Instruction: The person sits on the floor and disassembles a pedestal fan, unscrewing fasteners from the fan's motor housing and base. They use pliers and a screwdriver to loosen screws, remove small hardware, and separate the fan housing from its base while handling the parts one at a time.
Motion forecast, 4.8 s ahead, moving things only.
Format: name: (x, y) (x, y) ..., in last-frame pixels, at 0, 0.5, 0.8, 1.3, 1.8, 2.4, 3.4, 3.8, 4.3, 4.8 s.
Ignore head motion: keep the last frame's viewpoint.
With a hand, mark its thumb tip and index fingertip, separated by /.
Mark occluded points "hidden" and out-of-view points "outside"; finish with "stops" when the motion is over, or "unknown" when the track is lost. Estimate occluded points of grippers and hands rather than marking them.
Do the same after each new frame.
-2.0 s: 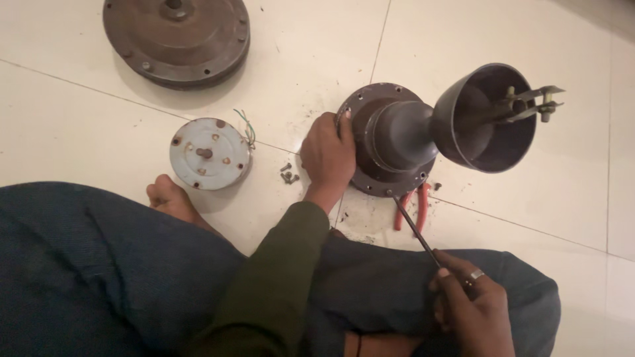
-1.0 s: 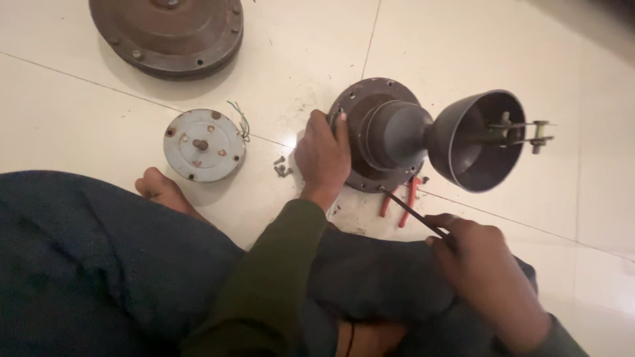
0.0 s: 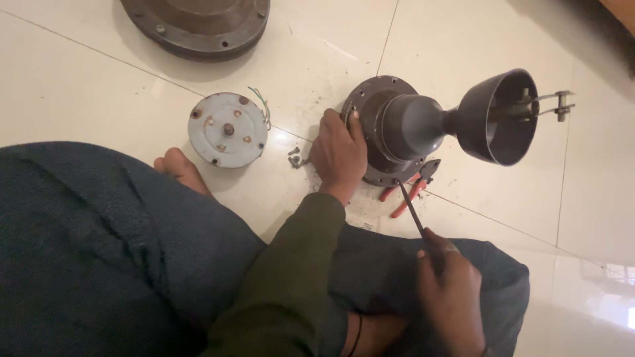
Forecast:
dark brown fan motor housing with downrod and canopy: (427, 125) (427, 122) (428, 123) (429, 124) (432, 126) (433, 125) (433, 120) (432, 114) (432, 111) (437, 110)
black loop-handled screwdriver: (427, 241) (423, 245) (421, 243) (422, 243) (424, 241) (434, 238) (461, 197) (458, 200) (459, 202) (473, 182)
left hand: (356, 113)/(342, 125) (356, 112)/(342, 122) (355, 113)/(342, 122) (356, 114)/(343, 122) (359, 115)/(346, 122) (360, 115)/(346, 122) (365, 103)/(347, 109) (365, 98)/(349, 105) stops
right hand: (424, 249)/(427, 228) (421, 261)/(430, 241) (417, 256)/(423, 238) (418, 257)/(425, 238) (420, 255)/(428, 236) (429, 246)/(435, 227) (473, 219)/(468, 204) (480, 217)/(438, 195) (483, 224)/(465, 201) (491, 197)/(486, 185)

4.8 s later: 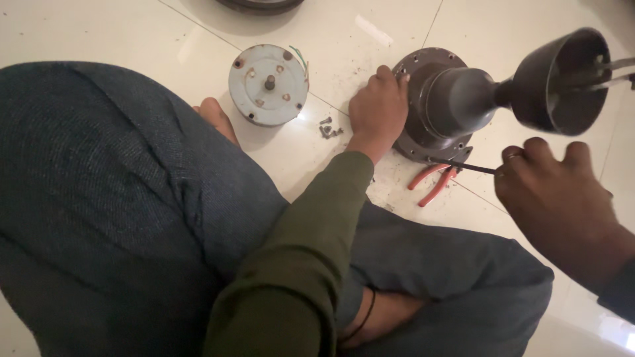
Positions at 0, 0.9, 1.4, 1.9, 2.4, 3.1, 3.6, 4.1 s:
dark brown fan motor housing with downrod and canopy: (478, 97) (482, 100) (481, 101) (483, 102) (485, 99) (465, 93) (445, 102) (445, 102)
black loop-handled screwdriver: (508, 175) (513, 178) (521, 186) (522, 183) (493, 203) (498, 209) (539, 206) (534, 204)
left hand: (406, 76)/(387, 83) (410, 78)/(390, 84) (410, 78)/(390, 86) (412, 79)/(392, 86) (411, 80)/(392, 88) (436, 139)/(439, 122) (416, 167)/(415, 160) (414, 167)/(408, 156)
right hand: (526, 192)/(522, 179) (500, 189)/(493, 176) (509, 196)/(498, 183) (504, 190)/(482, 165) (478, 204)/(477, 194) (490, 196)/(495, 204) (533, 196)/(530, 201) (530, 195)/(528, 201)

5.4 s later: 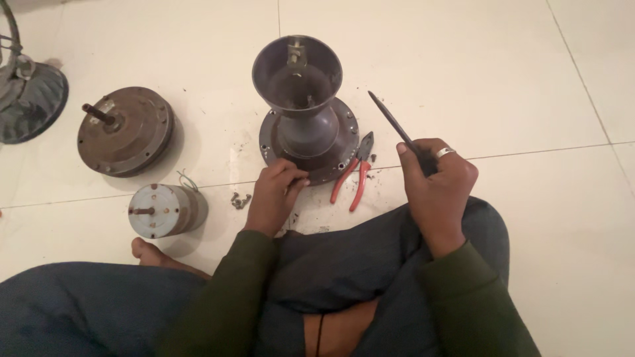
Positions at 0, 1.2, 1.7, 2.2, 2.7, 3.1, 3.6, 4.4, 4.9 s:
black loop-handled screwdriver: (413, 147) (413, 148) (410, 148) (411, 147) (413, 149) (411, 149) (449, 164) (376, 219) (382, 217)
small metal screw: (302, 178) (300, 178) (301, 180) (304, 183) (243, 189) hidden hidden hidden hidden
left hand: (309, 184)/(304, 177) (312, 182)/(298, 176) (316, 178)/(301, 179) (314, 182)/(303, 177) (258, 181)/(250, 182) (240, 178)/(238, 179) (286, 158)/(284, 163) (286, 154)/(280, 148) (292, 152)/(281, 148)
right hand: (404, 146)/(412, 148) (403, 146)/(411, 148) (403, 147)/(411, 148) (405, 149)/(413, 150) (406, 149)/(414, 149) (403, 150)/(412, 149) (447, 157)/(446, 142) (382, 234)/(379, 212) (388, 223)/(381, 213)

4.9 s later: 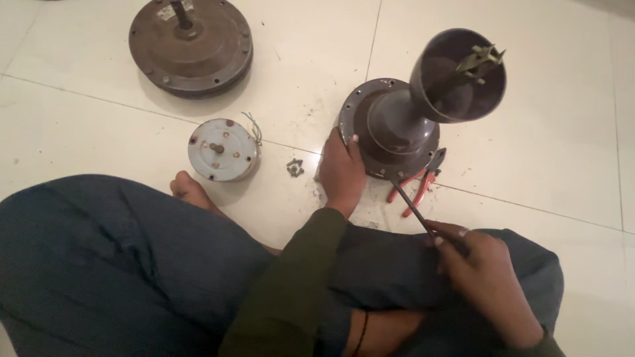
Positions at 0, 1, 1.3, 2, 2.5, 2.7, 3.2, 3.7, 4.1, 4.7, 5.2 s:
black loop-handled screwdriver: (434, 234) (449, 191) (442, 179) (453, 184) (457, 220) (457, 217) (462, 214) (464, 172) (458, 174) (472, 198) (471, 205)
right hand: (442, 242)/(432, 229) (456, 195)/(444, 188) (443, 181)/(435, 180) (451, 191)/(438, 180) (458, 219)/(452, 207) (458, 215)/(451, 205) (461, 210)/(451, 205) (465, 175)/(460, 171) (457, 182)/(446, 171) (475, 196)/(458, 193) (470, 205)/(458, 198)

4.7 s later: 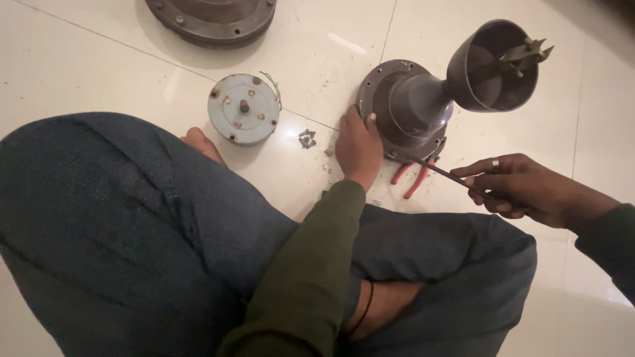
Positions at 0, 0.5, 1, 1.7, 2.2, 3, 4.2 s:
black loop-handled screwdriver: (468, 184) (467, 191) (463, 194) (460, 173) (463, 156) (473, 168) (450, 232)
left hand: (372, 116)/(357, 107) (373, 115)/(358, 105) (373, 115)/(357, 106) (374, 119)/(359, 108) (378, 115)/(363, 105) (376, 121)/(364, 110) (383, 132)/(354, 106)
right hand: (473, 183)/(454, 179) (468, 191)/(455, 183) (465, 195)/(455, 189) (462, 173)/(461, 175) (481, 167)/(470, 160) (483, 173)/(476, 169) (453, 250)/(459, 230)

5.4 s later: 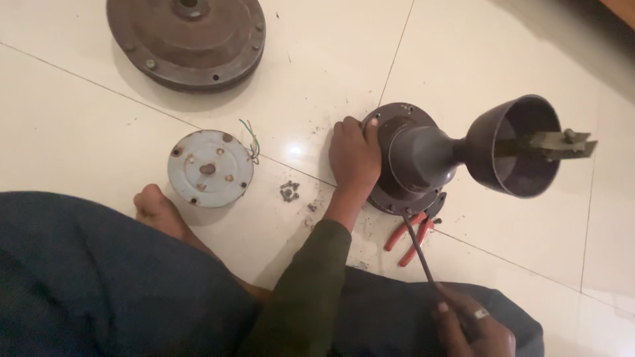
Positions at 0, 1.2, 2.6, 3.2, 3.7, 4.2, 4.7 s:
dark brown fan motor housing with downrod and canopy: (434, 154) (437, 175) (448, 196) (444, 177) (427, 154) (442, 180) (450, 199)
black loop-handled screwdriver: (434, 286) (445, 280) (448, 281) (432, 280) (432, 286) (427, 282) (431, 275)
left hand: (373, 121)/(361, 131) (389, 127)/(380, 126) (422, 131)/(408, 128) (395, 123)/(385, 119) (368, 119)/(360, 124) (394, 123)/(382, 118) (429, 135)/(408, 125)
right hand: (441, 302)/(443, 289) (456, 292)/(451, 280) (458, 292)/(461, 279) (444, 286)/(429, 276) (441, 305)/(440, 281) (436, 302)/(434, 284) (448, 300)/(440, 279)

